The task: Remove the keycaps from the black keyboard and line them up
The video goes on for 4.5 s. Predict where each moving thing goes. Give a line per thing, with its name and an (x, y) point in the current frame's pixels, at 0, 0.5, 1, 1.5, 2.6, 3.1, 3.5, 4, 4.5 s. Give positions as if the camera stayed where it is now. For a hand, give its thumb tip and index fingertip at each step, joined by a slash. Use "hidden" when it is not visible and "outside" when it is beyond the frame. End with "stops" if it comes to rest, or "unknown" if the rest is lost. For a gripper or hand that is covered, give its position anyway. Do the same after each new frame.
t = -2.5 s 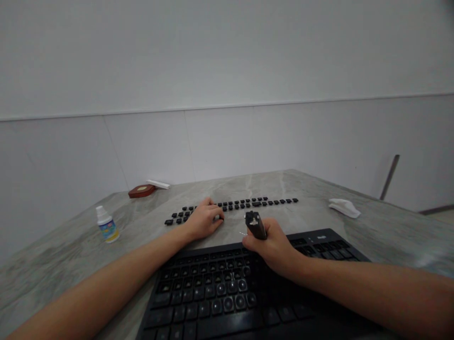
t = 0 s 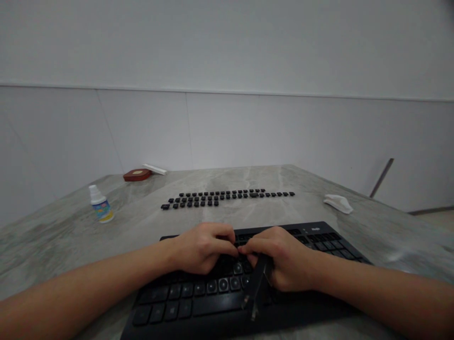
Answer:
black keycap puller tool: (258, 281) (255, 276) (250, 288) (250, 276) (248, 235) (247, 237) (258, 230) (258, 226) (258, 225)
left hand: (221, 247)/(240, 260) (220, 247)/(238, 261) (221, 254)/(238, 263) (222, 248)/(240, 259) (225, 250)/(252, 259) (227, 252)/(252, 261) (221, 252)/(251, 263) (218, 249)/(242, 262) (218, 249)/(241, 261)
right hand: (261, 266)/(243, 263) (262, 267)/(242, 263) (260, 271)/(244, 269) (262, 267)/(252, 267) (250, 250)/(246, 255) (252, 252)/(253, 263) (263, 241)/(259, 251) (255, 239)/(252, 248) (253, 239)/(251, 248)

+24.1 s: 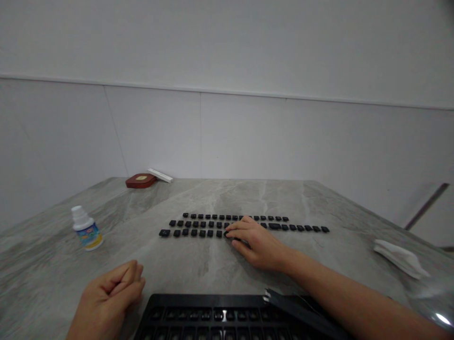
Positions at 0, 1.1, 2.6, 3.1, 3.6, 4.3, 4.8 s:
black keycap puller tool: (302, 312) (302, 312) (292, 306) (282, 274) (307, 309) outside outside
right hand: (233, 243)/(223, 241) (240, 239)/(230, 235) (298, 310)/(293, 285) (301, 281)/(298, 282) (284, 297)/(304, 309) outside outside

